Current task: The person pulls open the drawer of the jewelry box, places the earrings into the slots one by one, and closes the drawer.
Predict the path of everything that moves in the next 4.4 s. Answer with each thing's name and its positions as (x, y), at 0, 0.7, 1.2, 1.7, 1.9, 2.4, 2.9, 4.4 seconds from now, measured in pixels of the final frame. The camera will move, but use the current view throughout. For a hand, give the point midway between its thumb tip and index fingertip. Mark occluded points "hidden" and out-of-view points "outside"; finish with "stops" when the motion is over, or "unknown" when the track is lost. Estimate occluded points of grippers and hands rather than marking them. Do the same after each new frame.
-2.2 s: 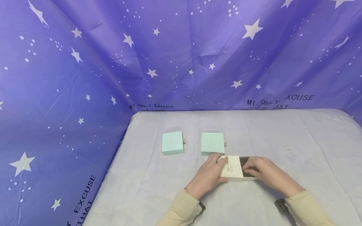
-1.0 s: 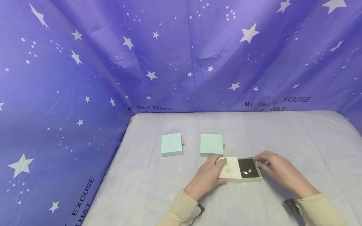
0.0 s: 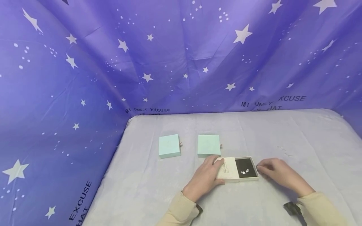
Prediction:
right hand: (262, 170) (261, 170) (260, 169) (256, 170) (255, 171) (253, 171) (250, 172) (237, 167)

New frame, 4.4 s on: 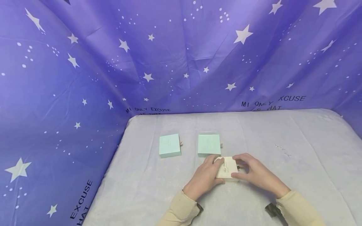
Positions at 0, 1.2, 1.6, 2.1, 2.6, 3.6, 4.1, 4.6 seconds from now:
cream jewelry box with drawer: (228, 168) (227, 167) (228, 167) (234, 165) (243, 160) (243, 148) stops
right hand: (237, 167) (236, 169) (236, 169) (242, 167) (252, 163) (252, 151) stops

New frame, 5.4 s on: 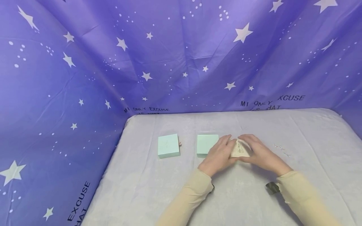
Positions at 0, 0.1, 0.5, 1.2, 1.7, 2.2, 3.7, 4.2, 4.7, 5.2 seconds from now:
mint green jewelry box with drawer: (207, 144) (207, 144) (207, 144) (209, 145) (209, 146) (208, 145) (209, 146) (212, 148) (215, 151) (220, 159)
left hand: (243, 149) (241, 149) (232, 149) (212, 149) (209, 148) (209, 149) (210, 148) (211, 149) (215, 153) (220, 161)
right hand: (243, 148) (241, 148) (232, 148) (218, 149) (218, 149) (218, 148) (218, 149) (222, 151) (227, 152) (232, 160)

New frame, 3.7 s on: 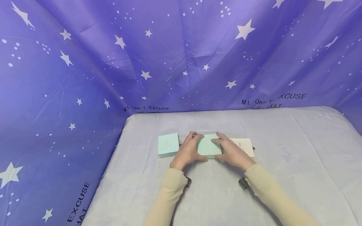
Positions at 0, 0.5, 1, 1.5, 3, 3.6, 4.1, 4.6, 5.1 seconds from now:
mint green jewelry box with drawer: (209, 146) (212, 148) (216, 151) (221, 159) (226, 171) stops
left hand: (210, 148) (212, 148) (216, 153) (221, 161) (226, 175) stops
right hand: (218, 149) (223, 151) (228, 152) (234, 160) (237, 173) (237, 174) (245, 170) (245, 174) (244, 176)

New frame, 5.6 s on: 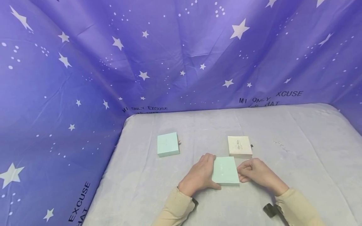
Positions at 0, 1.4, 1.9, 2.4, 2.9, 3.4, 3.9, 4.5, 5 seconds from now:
right hand: (243, 173) (260, 172) (265, 158) (275, 141) (279, 137) (282, 142) stops

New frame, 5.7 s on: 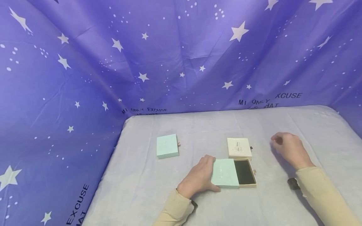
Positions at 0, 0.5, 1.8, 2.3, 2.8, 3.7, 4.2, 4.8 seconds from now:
small silver earring: (271, 141) (268, 143) (247, 160) (240, 168) (239, 170) (238, 170) hidden hidden
right hand: (277, 141) (274, 144) (254, 163) (246, 171) (245, 173) (243, 174) (246, 173) (246, 171)

